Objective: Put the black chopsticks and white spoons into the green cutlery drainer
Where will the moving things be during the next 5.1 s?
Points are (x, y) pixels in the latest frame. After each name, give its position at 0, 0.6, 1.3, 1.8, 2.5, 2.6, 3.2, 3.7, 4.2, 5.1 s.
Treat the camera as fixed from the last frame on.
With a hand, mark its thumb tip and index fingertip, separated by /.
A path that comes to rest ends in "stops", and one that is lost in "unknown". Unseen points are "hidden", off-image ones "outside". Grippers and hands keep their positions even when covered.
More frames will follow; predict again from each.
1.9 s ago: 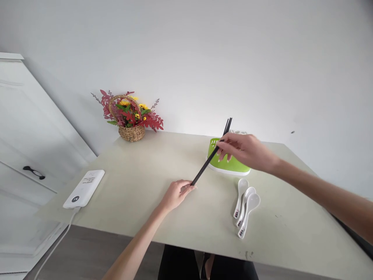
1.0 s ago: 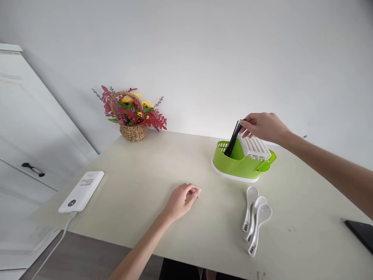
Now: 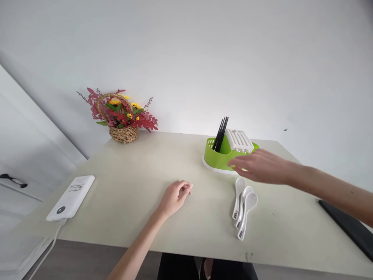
white spoon: (247, 213) (247, 213) (253, 219) (248, 209) (210, 129) (211, 133) (210, 138) (209, 139) (209, 137) (219, 132)
left hand: (192, 187)/(193, 191) (192, 185)/(192, 188) (213, 184)/(212, 191) (260, 185)/(242, 196) (212, 125)/(210, 128) (214, 130)/(211, 133) (211, 137)/(212, 141) (212, 144)/(211, 139) (210, 133)/(205, 131) (246, 186)/(242, 180)

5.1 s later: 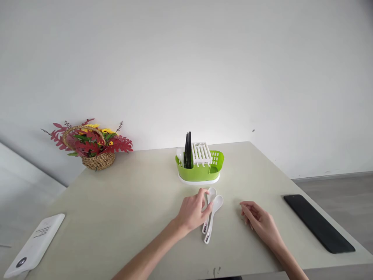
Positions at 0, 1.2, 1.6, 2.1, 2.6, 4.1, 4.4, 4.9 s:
white spoon: (213, 216) (186, 166) (163, 150) (180, 163) (176, 161) stops
white spoon: (209, 208) (209, 208) (209, 208) (209, 208) (209, 208) (206, 212) (192, 197) (169, 161)
left hand: (212, 202)/(209, 196) (176, 156)/(177, 165) (156, 151)/(156, 150) (174, 163)/(182, 162) (169, 160)/(178, 160) (214, 196)/(212, 193) (190, 178)/(189, 176) (169, 158)/(161, 152)

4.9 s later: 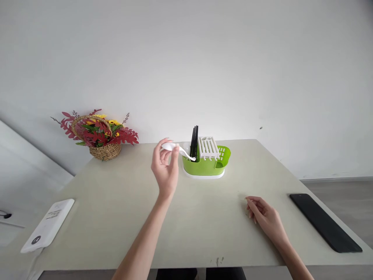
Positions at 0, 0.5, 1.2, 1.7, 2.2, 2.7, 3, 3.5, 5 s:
bunch of black chopsticks: (194, 143) (194, 143) (194, 143) (194, 143) (207, 138) (224, 130) stops
white spoon: (187, 146) (187, 146) (187, 146) (187, 146) (200, 142) (217, 136) stops
white spoon: (183, 151) (183, 151) (183, 151) (183, 151) (196, 146) (216, 140) stops
white spoon: (177, 150) (188, 153) (189, 158) (188, 158) (202, 154) (223, 145) stops
green cutlery drainer: (205, 161) (205, 161) (205, 161) (205, 161) (218, 154) (234, 148) stops
left hand: (177, 147)/(170, 141) (195, 155)/(188, 148) (194, 158)/(189, 156) (195, 172)/(177, 157) (214, 170)/(198, 153) (230, 163)/(215, 146) (224, 168)/(210, 148) (184, 174)/(183, 164) (155, 212)/(151, 196)
right hand: (248, 200)/(247, 201) (248, 199)/(246, 200) (248, 198)/(246, 200) (246, 199)/(245, 200) (243, 197)/(243, 201) (242, 195)/(241, 199) (243, 197)/(242, 200) (244, 199)/(244, 200) (248, 202)/(245, 201)

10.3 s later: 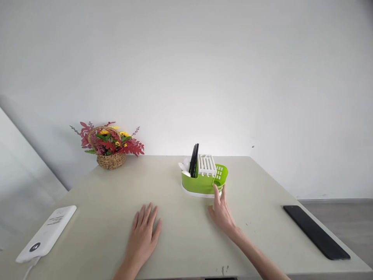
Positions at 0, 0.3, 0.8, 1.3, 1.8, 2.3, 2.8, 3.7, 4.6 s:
bunch of black chopsticks: (194, 160) (185, 165) stops
white spoon: (186, 163) (178, 168) stops
white spoon: (182, 166) (172, 172) stops
white spoon: (186, 173) (175, 180) stops
green cutlery drainer: (203, 178) (196, 185) stops
right hand: (214, 207)/(215, 184) (208, 214)/(205, 190) (223, 212)/(223, 196) (220, 216)/(215, 200) stops

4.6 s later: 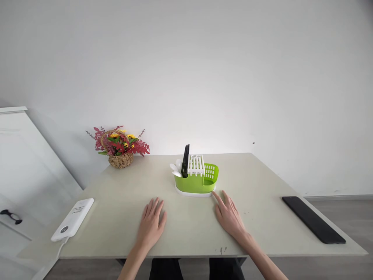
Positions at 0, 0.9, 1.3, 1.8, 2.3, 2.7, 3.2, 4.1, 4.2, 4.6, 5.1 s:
bunch of black chopsticks: (185, 161) (185, 161) (185, 161) (185, 161) (185, 161) (185, 161) (173, 156) (149, 145) (139, 161) (124, 204) (127, 209)
left hand: (164, 214)/(164, 201) (164, 214)/(164, 202) (164, 214)/(164, 201) (164, 215)/(164, 201) (160, 190)/(159, 182) (177, 152)/(176, 150) unknown

